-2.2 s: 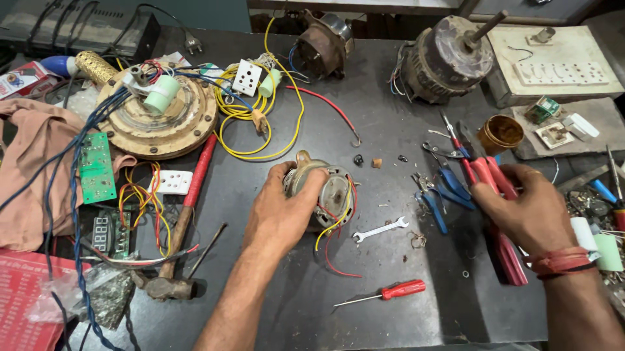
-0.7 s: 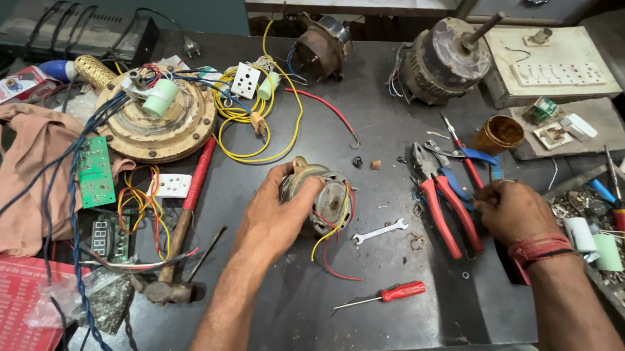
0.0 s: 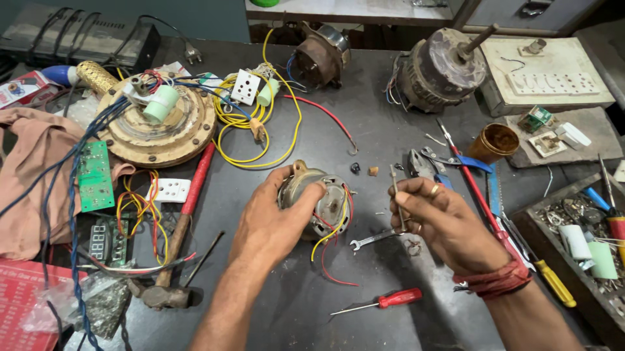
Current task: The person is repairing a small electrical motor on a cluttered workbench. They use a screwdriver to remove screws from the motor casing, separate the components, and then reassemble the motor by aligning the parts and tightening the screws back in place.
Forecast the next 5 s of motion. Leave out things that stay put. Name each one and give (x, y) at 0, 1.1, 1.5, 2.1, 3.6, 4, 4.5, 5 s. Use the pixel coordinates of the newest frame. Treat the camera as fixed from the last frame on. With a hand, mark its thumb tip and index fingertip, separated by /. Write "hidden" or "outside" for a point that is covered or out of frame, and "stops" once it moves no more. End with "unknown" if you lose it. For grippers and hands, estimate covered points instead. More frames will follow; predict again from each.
small metal motor with red and yellow wires: (317, 203) (327, 208) stops
long thin metal bolt: (397, 198) (354, 210) (361, 207) (357, 202) (351, 196) stops
left hand: (317, 188)/(287, 169) (354, 189)/(338, 189) (351, 188)/(337, 183) (350, 187)/(337, 182) (348, 181)/(335, 184) stops
right hand: (407, 200)/(397, 193) (368, 226)/(359, 235) (370, 219)/(366, 224) (372, 207)/(359, 222) (364, 205)/(359, 211) (363, 207)/(362, 207) (363, 204)/(358, 205) (361, 210)/(360, 205)

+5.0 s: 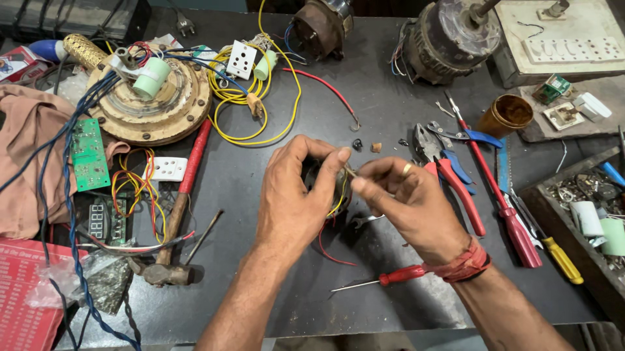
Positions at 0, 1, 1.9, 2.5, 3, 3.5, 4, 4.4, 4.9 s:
small metal motor with red and yellow wires: (327, 185) (315, 183) (298, 159) (303, 164) (309, 167) (320, 169) stops
long thin metal bolt: (352, 174) (382, 154) (407, 146) (399, 149) (401, 149) (385, 155) (375, 154) (382, 157) (388, 159)
left hand: (346, 153)/(330, 160) (277, 155)/(263, 143) (241, 141)/(299, 136) (244, 160)/(311, 143) (250, 161)/(317, 148) (256, 146)/(333, 139) (250, 146)/(325, 141) (257, 143)/(327, 140) (255, 142)/(326, 141)
right hand: (361, 186)/(360, 181) (387, 164)/(381, 159) (415, 148)/(423, 120) (413, 152)/(419, 126) (415, 150)/(424, 130) (415, 144)/(391, 138) (402, 152)/(384, 146) (407, 156)/(397, 145) (401, 163)/(399, 144)

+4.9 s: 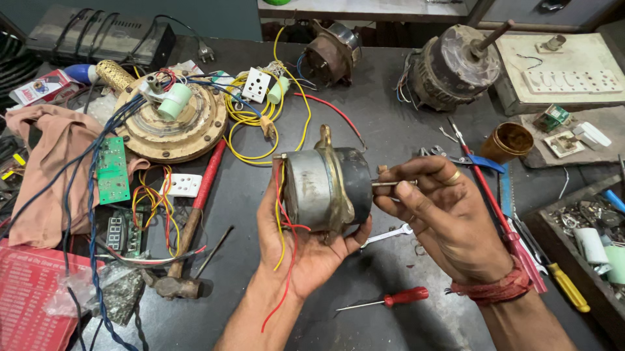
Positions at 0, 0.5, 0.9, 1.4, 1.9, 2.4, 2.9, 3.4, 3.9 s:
small metal motor with red and yellow wires: (326, 189) (333, 191) (345, 192) (357, 203) (378, 192) (345, 197) (331, 183) (347, 189) (349, 191)
long thin metal bolt: (393, 183) (388, 185) hidden hidden hidden (396, 211) (363, 182) (408, 171) (383, 170)
left hand: (269, 165)/(335, 165) (280, 165)/(346, 169) (302, 173)/(349, 175) (314, 180)/(360, 194) (341, 209)/(291, 152) (365, 227)/(317, 171) (342, 197)/(303, 172) (355, 204)/(313, 176) (362, 204)/(317, 173)
right hand: (405, 187)/(403, 170) (409, 184)/(399, 179) (380, 235)/(383, 159) (344, 241)/(374, 180) (372, 197)/(383, 190) (367, 210)/(388, 182) (374, 218)/(369, 186) (428, 178)/(443, 153) (411, 184)/(423, 160)

